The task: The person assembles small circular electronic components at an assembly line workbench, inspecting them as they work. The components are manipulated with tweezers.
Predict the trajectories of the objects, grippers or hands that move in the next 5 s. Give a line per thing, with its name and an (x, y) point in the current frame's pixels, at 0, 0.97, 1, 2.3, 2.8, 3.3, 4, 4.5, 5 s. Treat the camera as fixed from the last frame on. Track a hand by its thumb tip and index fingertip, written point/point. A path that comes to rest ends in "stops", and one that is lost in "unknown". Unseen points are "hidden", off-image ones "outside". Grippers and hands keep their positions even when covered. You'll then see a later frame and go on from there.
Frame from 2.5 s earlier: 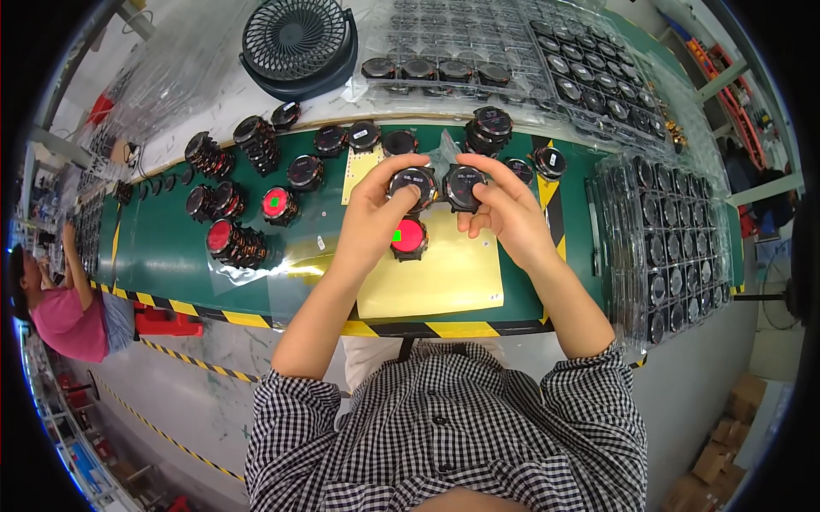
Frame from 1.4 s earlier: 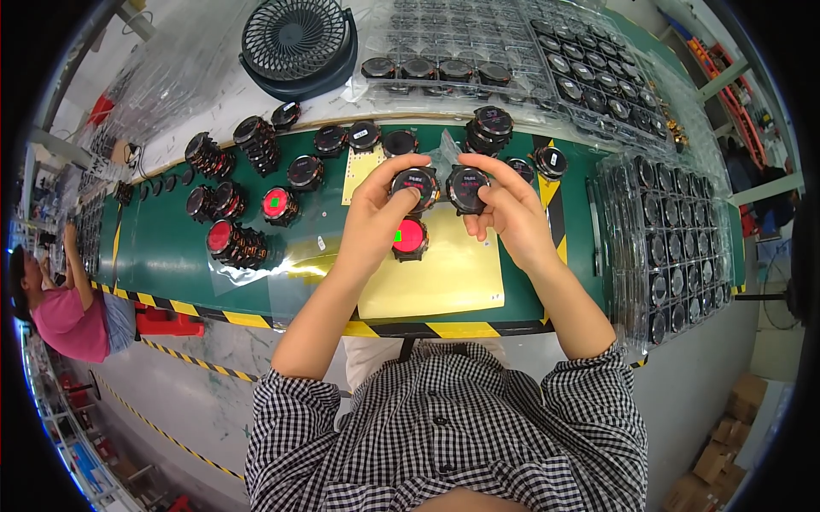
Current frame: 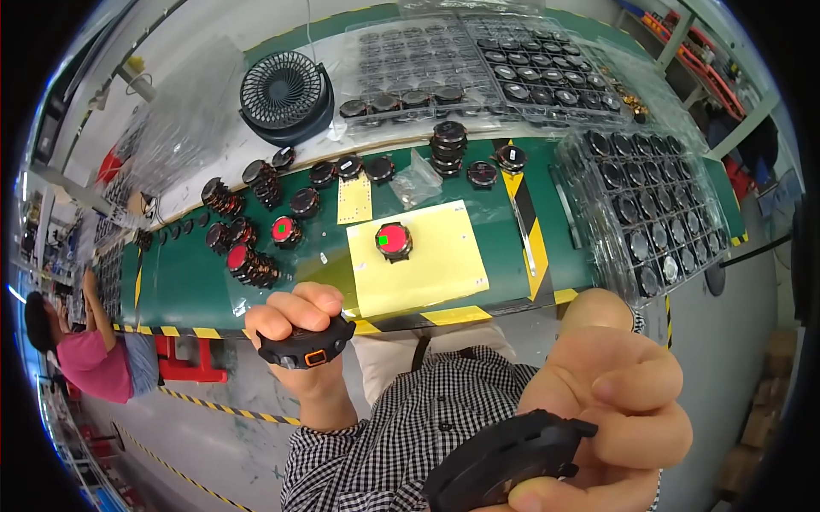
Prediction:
round black smartwatch body: (307, 344) (380, 179) (382, 179) (403, 188) (409, 193) (406, 188) stops
round black smartwatch body: (506, 463) (470, 168) (462, 167) hidden (471, 183) (464, 182) (459, 183) stops
left hand: (284, 349)/(280, 332) (385, 184)/(375, 150) (387, 181)/(381, 151) (396, 183)/(412, 166) (402, 181)/(417, 170) (406, 187)/(416, 167) (386, 184)/(406, 168) (393, 190)/(408, 169) (404, 193)/(406, 167)
right hand: (442, 505)/(521, 507) (471, 170)/(470, 131) (467, 165)/(459, 131) unknown

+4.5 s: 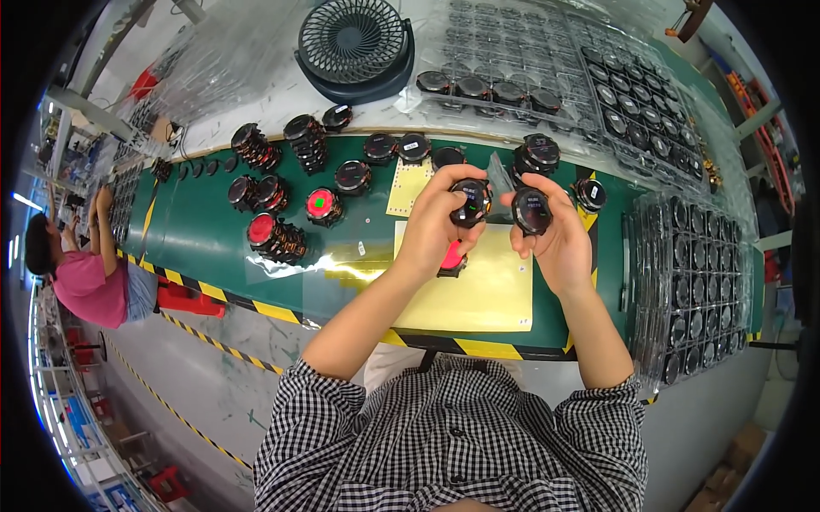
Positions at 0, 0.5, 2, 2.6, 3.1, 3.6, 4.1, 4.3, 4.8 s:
round black smartwatch body: (469, 202) (468, 199) (451, 198) (466, 199) (497, 230) (497, 265) stops
round black smartwatch body: (532, 210) (530, 209) (519, 211) (519, 209) (543, 193) (524, 193) (496, 210) (500, 211) (453, 187)
left hand: (458, 197)/(480, 175) (470, 204)/(479, 173) (473, 202)/(467, 176) (490, 217)/(475, 171) (503, 253)/(503, 202) (511, 258)/(494, 192) (500, 238)/(492, 183) (503, 239)/(480, 187) (473, 207)/(433, 172)
right hand: (555, 197)/(526, 178) (548, 203)/(522, 174) (551, 192)/(515, 181) (553, 191)/(515, 179) (577, 180)/(537, 161) (555, 185)/(522, 165) (536, 197)/(496, 191) (539, 196)/(499, 192) (581, 182)/(578, 183)

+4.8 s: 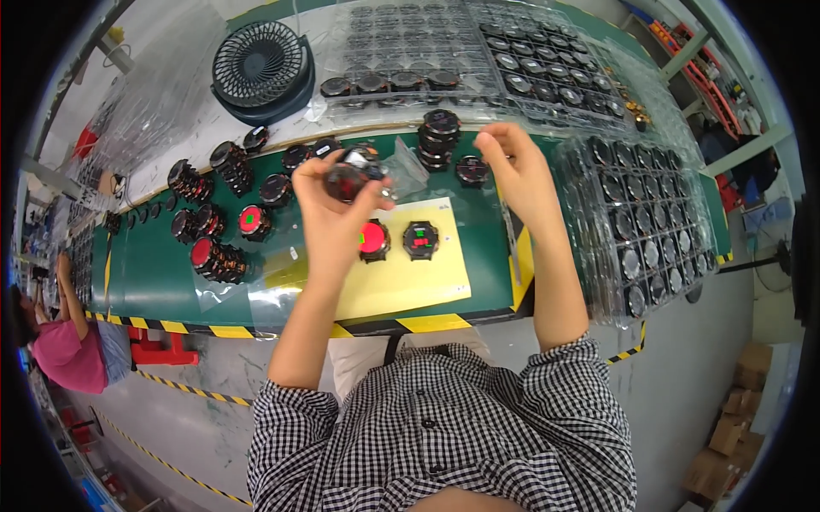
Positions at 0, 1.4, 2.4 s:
round black smartwatch body: (356, 175) (358, 263) (362, 265)
metal tweezers: (510, 230) hidden (406, 255)
left hand: (378, 189)/(336, 166) (345, 256)/(350, 223) (360, 265)/(353, 232)
right hand: (481, 142)/(481, 145) (544, 207)/(501, 167) (409, 258)/(400, 238)

